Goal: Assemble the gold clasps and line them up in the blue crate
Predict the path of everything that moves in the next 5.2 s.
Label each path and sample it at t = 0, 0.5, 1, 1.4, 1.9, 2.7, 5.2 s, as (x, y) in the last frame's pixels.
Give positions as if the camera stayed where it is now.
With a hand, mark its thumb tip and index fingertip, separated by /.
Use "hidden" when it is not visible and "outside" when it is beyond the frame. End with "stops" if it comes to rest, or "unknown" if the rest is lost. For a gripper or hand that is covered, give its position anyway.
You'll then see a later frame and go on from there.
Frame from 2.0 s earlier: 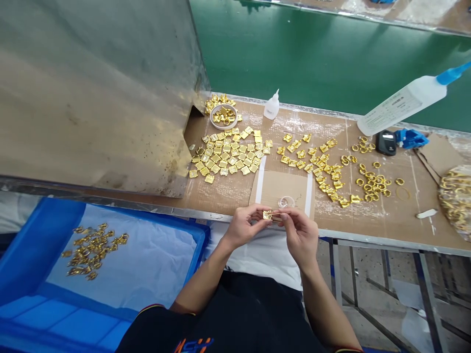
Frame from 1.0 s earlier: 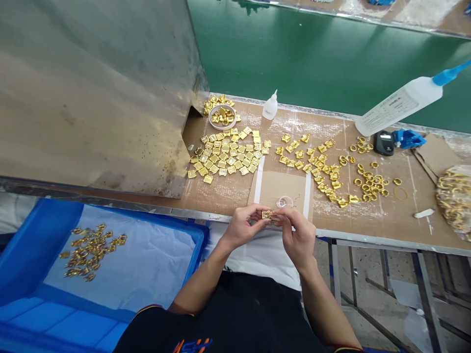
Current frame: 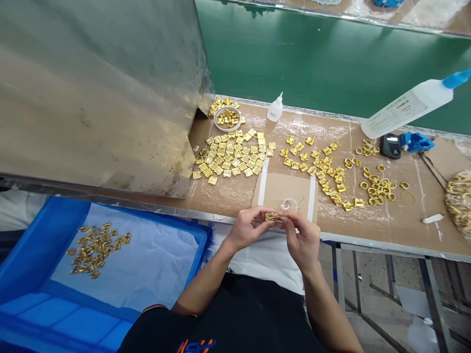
square gold clasp plate: (269, 217) (270, 216) (269, 216) (269, 216) (268, 216) (248, 231) (102, 324)
left hand: (275, 223)/(274, 214) (273, 222)/(275, 212) (273, 222)/(276, 211) (273, 221)/(276, 212) (272, 221)/(275, 212) (255, 237)/(251, 223) (89, 342)/(118, 295)
right hand: (283, 216)/(276, 218) (283, 215)/(276, 215) (283, 216)/(276, 216) (282, 215)/(277, 214) (283, 215)/(278, 214) (314, 211)/(314, 197) outside

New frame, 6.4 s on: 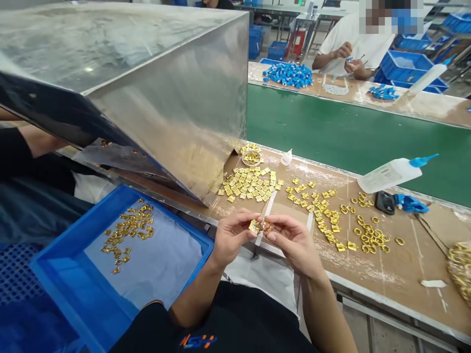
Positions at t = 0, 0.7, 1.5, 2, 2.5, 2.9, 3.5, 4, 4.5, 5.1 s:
square gold clasp plate: (255, 227) (250, 228) (247, 240) (245, 239) (243, 238) (248, 236) (234, 233) (239, 236) stops
gold ring clasp: (265, 227) (257, 227) (250, 240) (248, 240) (247, 239) (251, 238) (239, 234) (243, 238) stops
left hand: (258, 234)/(258, 217) (254, 235)/(254, 218) (253, 246)/(256, 230) (250, 248)/(253, 230) (239, 239)/(249, 231) (246, 242)/(249, 228) (231, 225)/(238, 239) (246, 220)/(242, 235) (245, 217)/(242, 235) (246, 218)/(244, 231)
right hand: (266, 234)/(263, 221) (261, 226)/(251, 223) (253, 239)/(251, 248) (249, 239)/(248, 247) (246, 245)/(244, 235) (253, 240)/(245, 239) (249, 237)/(242, 237) (249, 232)/(239, 238) (247, 230)/(240, 236) (248, 238)/(239, 242)

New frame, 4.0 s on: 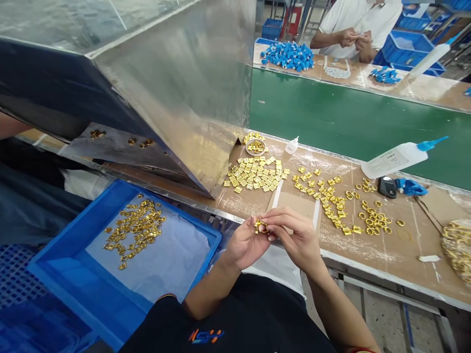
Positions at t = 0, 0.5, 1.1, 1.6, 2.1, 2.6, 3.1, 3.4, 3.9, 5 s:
square gold clasp plate: (258, 226) (258, 223) (258, 226) (255, 225) (251, 222) (252, 227) (252, 230) (268, 234) hidden hidden
gold ring clasp: (262, 227) (261, 225) (262, 227) (259, 226) (256, 223) (258, 227) (258, 229) (276, 235) (329, 227) hidden
handful of gold clasp pieces: hidden hidden hidden hidden hidden hidden hidden hidden (309, 179) (333, 180)
left hand: (263, 209)/(260, 224) (262, 207)/(260, 224) (261, 207)/(262, 220) (260, 207)/(257, 227) (258, 206)/(257, 220) (259, 212)/(262, 218) (262, 219)/(256, 225) (273, 222)/(279, 230) (249, 194)/(248, 198) (320, 198)/(326, 182)
right hand: (269, 221)/(260, 228) (267, 219)/(261, 225) (268, 227)/(261, 231) (264, 221)/(259, 228) (256, 231)/(251, 219) (252, 233)/(248, 221) (254, 235)/(249, 224) (268, 241)/(267, 227) (326, 224)/(325, 222) (322, 198)/(332, 187)

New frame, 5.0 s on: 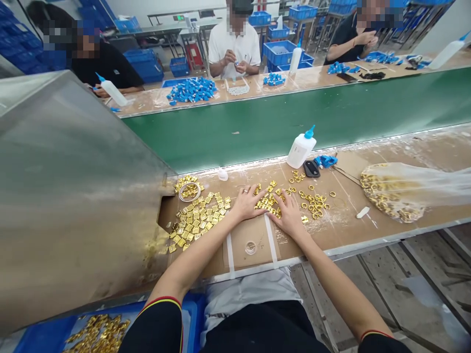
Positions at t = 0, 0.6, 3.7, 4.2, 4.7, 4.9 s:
handful of gold clasp pieces: (268, 201) (264, 201) (152, 349) hidden hidden hidden
handful of gold clasp pieces: (268, 189) (267, 188) (267, 188) (267, 188) (278, 188) (278, 189)
handful of gold clasp pieces: (277, 207) (272, 203) hidden (292, 215) (297, 225) (296, 223)
left hand: (267, 210)/(266, 191) (265, 209)/(262, 199) outside (262, 208)/(260, 191) (282, 190)/(279, 186) (280, 190)/(278, 191)

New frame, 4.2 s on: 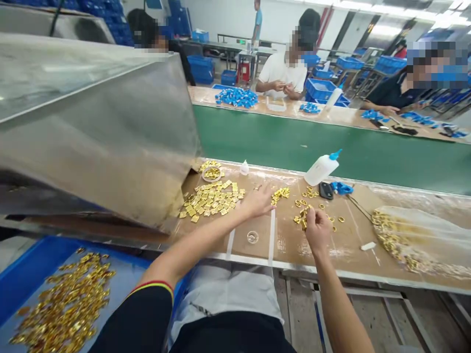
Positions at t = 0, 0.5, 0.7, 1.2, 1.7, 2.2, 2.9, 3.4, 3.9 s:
handful of gold clasp pieces: (280, 195) (290, 198) (290, 199) (278, 177) (133, 315) (117, 349) hidden hidden hidden
handful of gold clasp pieces: (302, 219) (302, 233) (302, 232) (303, 225) (204, 299) (147, 296) hidden hidden hidden
left hand: (274, 206)/(276, 191) (295, 199)/(292, 196) (293, 199)/(291, 199) (280, 167)/(277, 175) (122, 296)/(133, 304) (105, 348)/(117, 343) (158, 281)/(169, 272) (279, 201)/(272, 187) (269, 195)/(269, 197)
right hand: (312, 208)/(308, 222) (300, 223)/(298, 233) (300, 223)/(297, 232) (309, 215)/(307, 229) (164, 331)/(183, 330) (135, 317)/(138, 305) (167, 351)/(166, 341) (301, 227)/(314, 219) (293, 216)/(296, 218)

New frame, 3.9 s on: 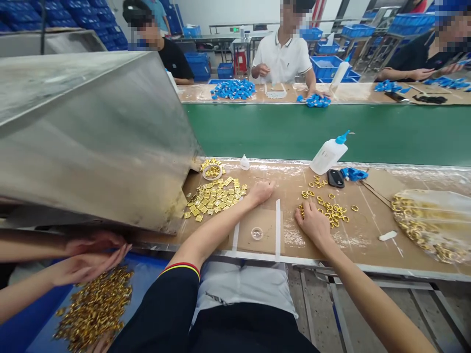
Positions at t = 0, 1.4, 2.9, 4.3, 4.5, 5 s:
few gold clasp pieces: (269, 188) (151, 294) hidden hidden hidden hidden
few gold clasp pieces: (302, 211) (304, 229) hidden hidden hidden hidden
handful of square gold plates: (210, 202) (210, 202) (210, 202) (216, 209) stops
left hand: (271, 188)/(271, 190) (154, 280)/(161, 287) (203, 227)/(199, 211) (213, 204)/(220, 203) (216, 203)/(221, 200) (216, 194)/(218, 192)
right hand: (298, 208)/(301, 210) (308, 216)/(310, 228) (184, 275)/(189, 282) (217, 201)/(214, 202) (221, 200)/(218, 200) (221, 195)/(215, 195)

